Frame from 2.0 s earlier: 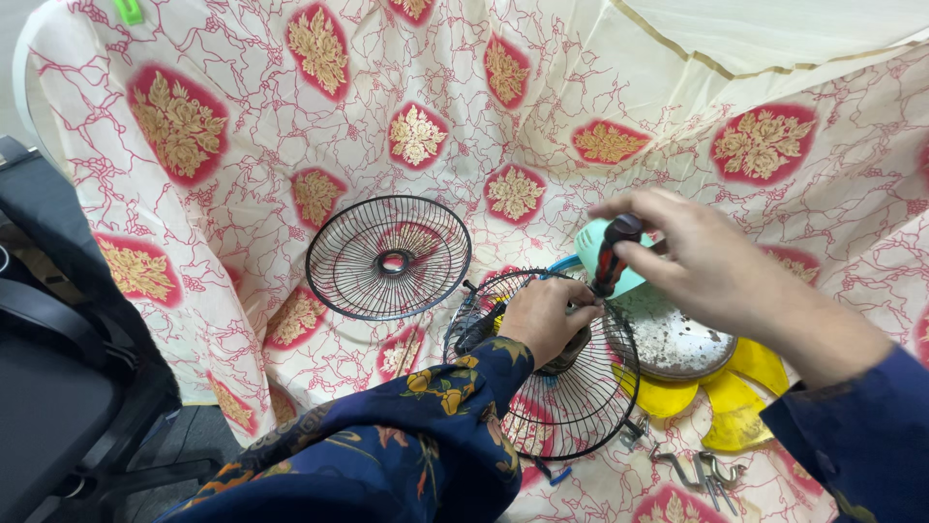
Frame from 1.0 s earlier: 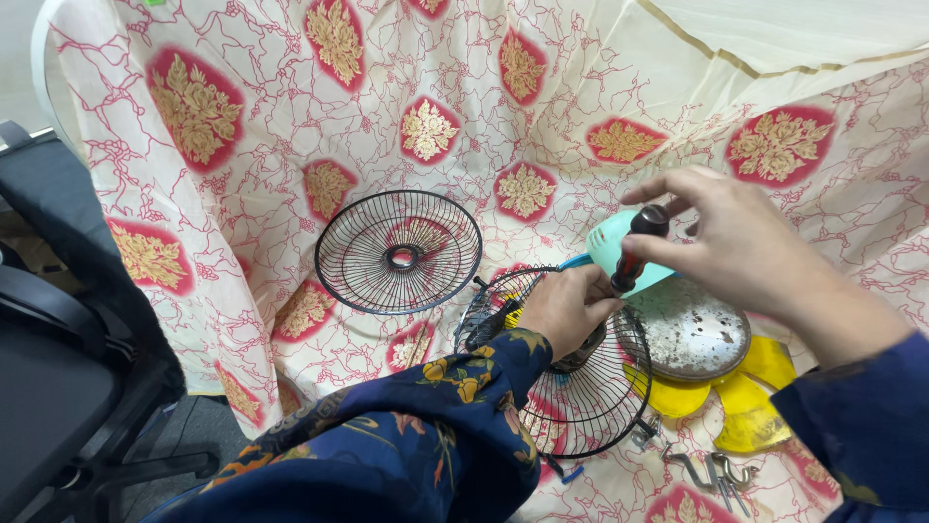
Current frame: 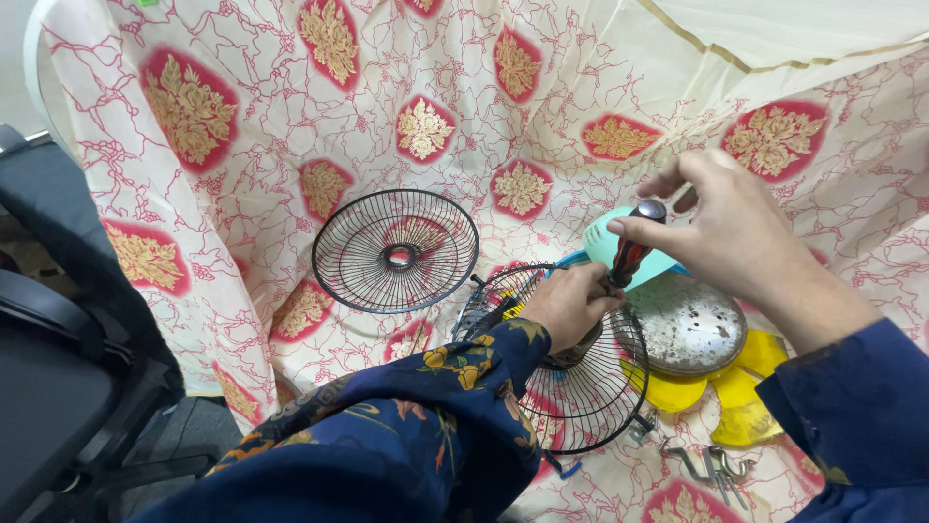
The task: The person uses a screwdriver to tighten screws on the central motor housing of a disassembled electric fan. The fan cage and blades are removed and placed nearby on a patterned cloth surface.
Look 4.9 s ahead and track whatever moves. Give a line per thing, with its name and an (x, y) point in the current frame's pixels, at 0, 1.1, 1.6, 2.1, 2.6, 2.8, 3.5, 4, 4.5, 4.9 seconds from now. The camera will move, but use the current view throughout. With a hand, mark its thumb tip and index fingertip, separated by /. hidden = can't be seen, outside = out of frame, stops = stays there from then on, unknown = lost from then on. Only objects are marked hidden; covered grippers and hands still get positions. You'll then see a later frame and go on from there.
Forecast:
red and black screwdriver: (629, 259) (648, 259) (655, 264) (651, 267) (648, 265) (647, 263) (648, 261) (652, 261) (661, 268) (657, 254)
left hand: (617, 300)/(612, 290) (626, 303)/(613, 291) (631, 307)/(615, 290) (625, 307)/(631, 295) (628, 304)/(614, 294) (626, 303)/(622, 292) (626, 306)/(614, 290) (627, 296)/(610, 290) (638, 311)/(635, 298) (628, 302)/(618, 293)
right hand: (619, 228)/(650, 193) (650, 231)/(651, 198) (660, 240)/(666, 204) (653, 229)/(653, 196) (665, 238)/(656, 214) (663, 222)/(684, 210) (649, 229)/(679, 190) (648, 221)/(687, 210) (658, 233)/(680, 209) (664, 209)/(707, 209)

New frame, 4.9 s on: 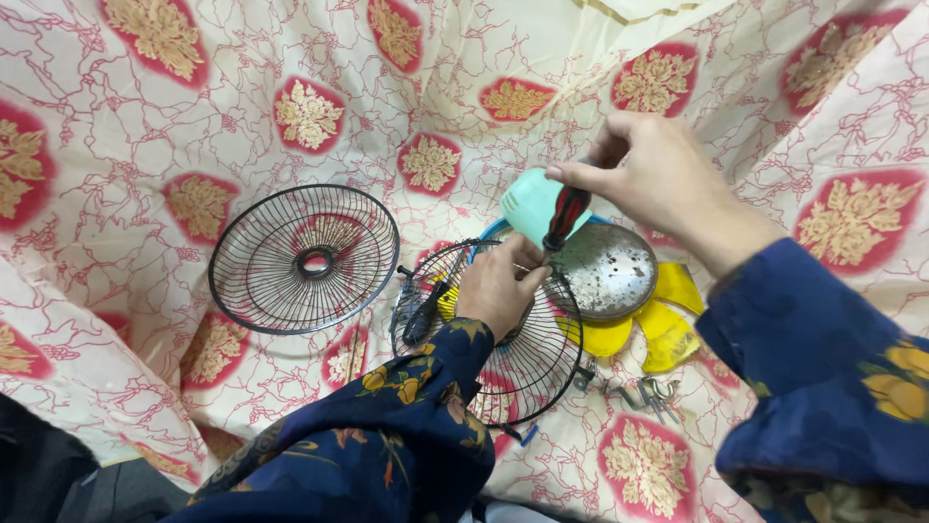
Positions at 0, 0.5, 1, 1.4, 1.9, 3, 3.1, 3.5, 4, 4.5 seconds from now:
right hand: (561, 174)/(600, 167) (568, 178)/(600, 176) (573, 177)/(617, 192) (571, 206)/(618, 197) (552, 174)/(596, 175) (570, 162)/(590, 168) (560, 170)/(576, 155) (554, 175)/(597, 171) (557, 173)/(582, 173) (555, 180)/(592, 161)

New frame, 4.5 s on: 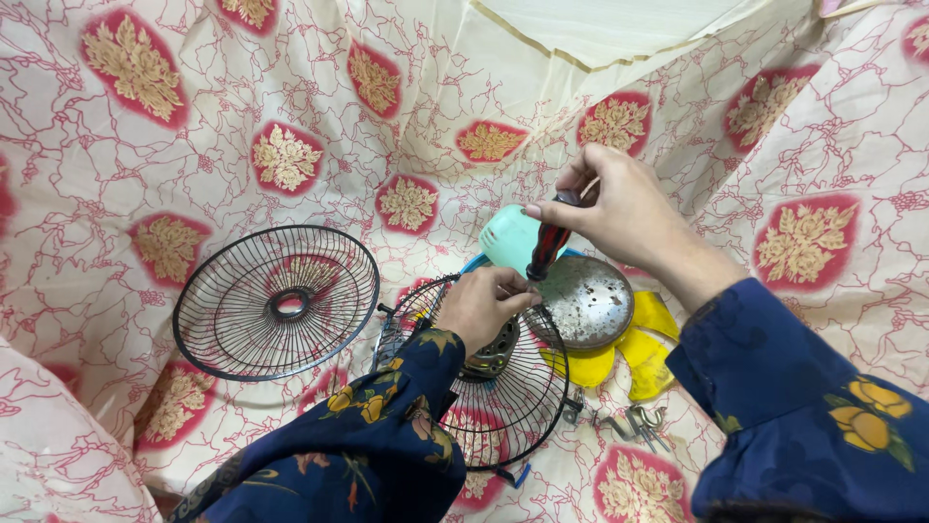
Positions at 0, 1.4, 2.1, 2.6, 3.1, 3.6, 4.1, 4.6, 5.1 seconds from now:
right hand: (536, 208)/(569, 190) (545, 204)/(580, 199) (563, 210)/(556, 190) (558, 209)/(549, 189) (558, 213)/(554, 185) (547, 217)/(560, 188) (549, 218)/(575, 196) (561, 203)/(587, 177) (554, 206)/(574, 196)

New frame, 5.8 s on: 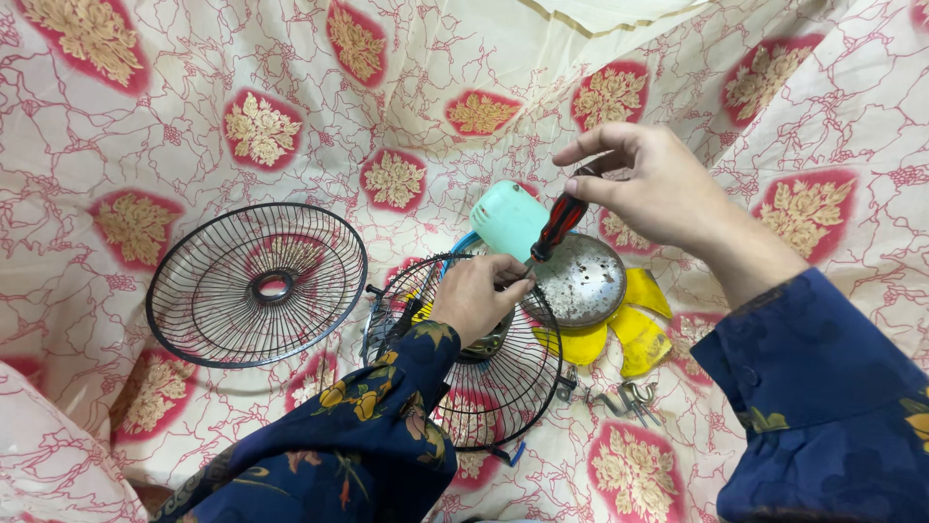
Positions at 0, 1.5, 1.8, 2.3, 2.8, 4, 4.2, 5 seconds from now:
red and black screwdriver: (555, 228) (678, 351) (624, 351) (630, 348) (618, 349) (555, 303) (557, 307) (565, 320)
fan motor with black rear cage: (475, 333) (490, 317) (492, 315) (489, 318) (489, 317) (491, 318) stops
left hand: (531, 284)/(524, 278) (511, 347)/(490, 272) (515, 346)/(493, 274) (475, 366)/(493, 269) (478, 362)/(491, 272) (492, 365)/(478, 280) stops
right hand: (567, 186)/(563, 166) (638, 372)/(654, 374) (605, 391)/(620, 385) (602, 382)/(613, 380) (600, 386)/(615, 379) (525, 341)/(541, 331) (528, 342)/(545, 331) (524, 345)/(544, 341)

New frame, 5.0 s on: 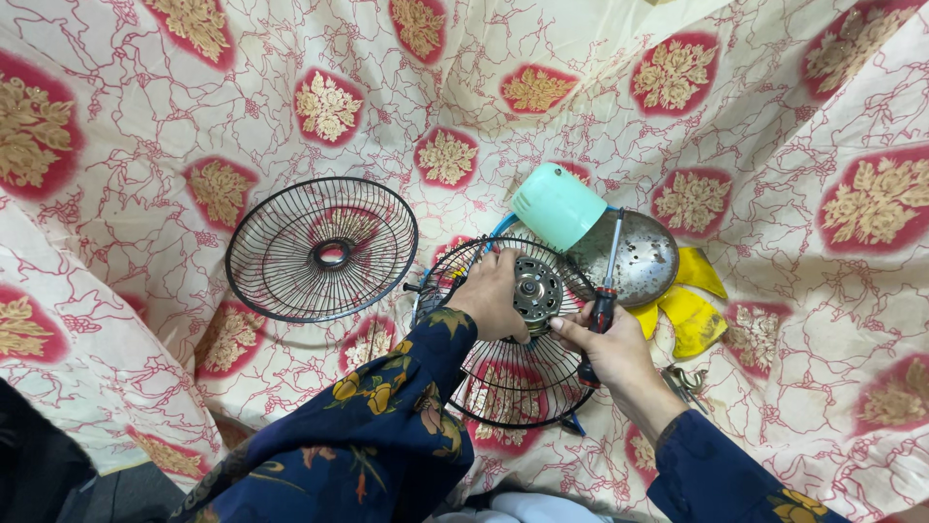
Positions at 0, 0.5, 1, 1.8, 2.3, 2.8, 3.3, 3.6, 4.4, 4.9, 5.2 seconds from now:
red and black screwdriver: (604, 299) (589, 306) (621, 291) (687, 244) (620, 245) (604, 245) stops
left hand: (524, 343)/(518, 254) (524, 330)/(511, 251) (523, 330)/(514, 242) (598, 281)/(602, 262) (581, 296)/(581, 281) (567, 296)/(567, 279) (569, 297)/(567, 278) (565, 298)/(565, 279) (578, 294)/(563, 288) stops
right hand: (559, 322)/(579, 320) (557, 314)/(552, 312) (588, 312)/(595, 303) (699, 208)/(721, 189) (613, 212)/(628, 207) (591, 221)/(612, 211) (593, 227)/(612, 215) (621, 194)/(608, 185) (610, 208)/(622, 197) (595, 198)/(629, 197) (616, 216)/(603, 194)

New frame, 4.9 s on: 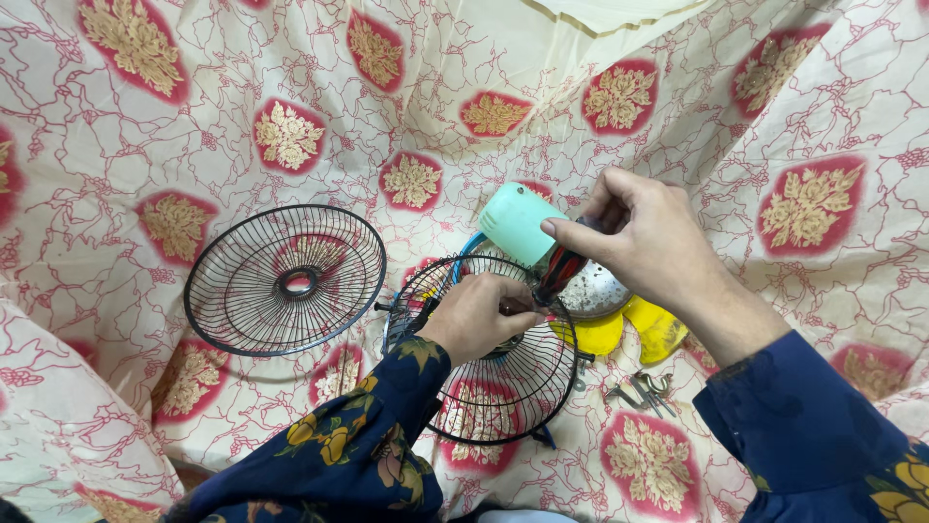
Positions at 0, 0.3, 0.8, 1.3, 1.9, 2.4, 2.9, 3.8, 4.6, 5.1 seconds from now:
right hand: (551, 227)/(584, 224) (570, 247)/(557, 225) (570, 252)/(559, 222) (574, 243)/(578, 221) (566, 236)/(589, 227) (558, 231)/(588, 222) (567, 228)/(591, 222) (576, 240)/(571, 218) (574, 242)/(574, 210) (582, 244)/(577, 213)

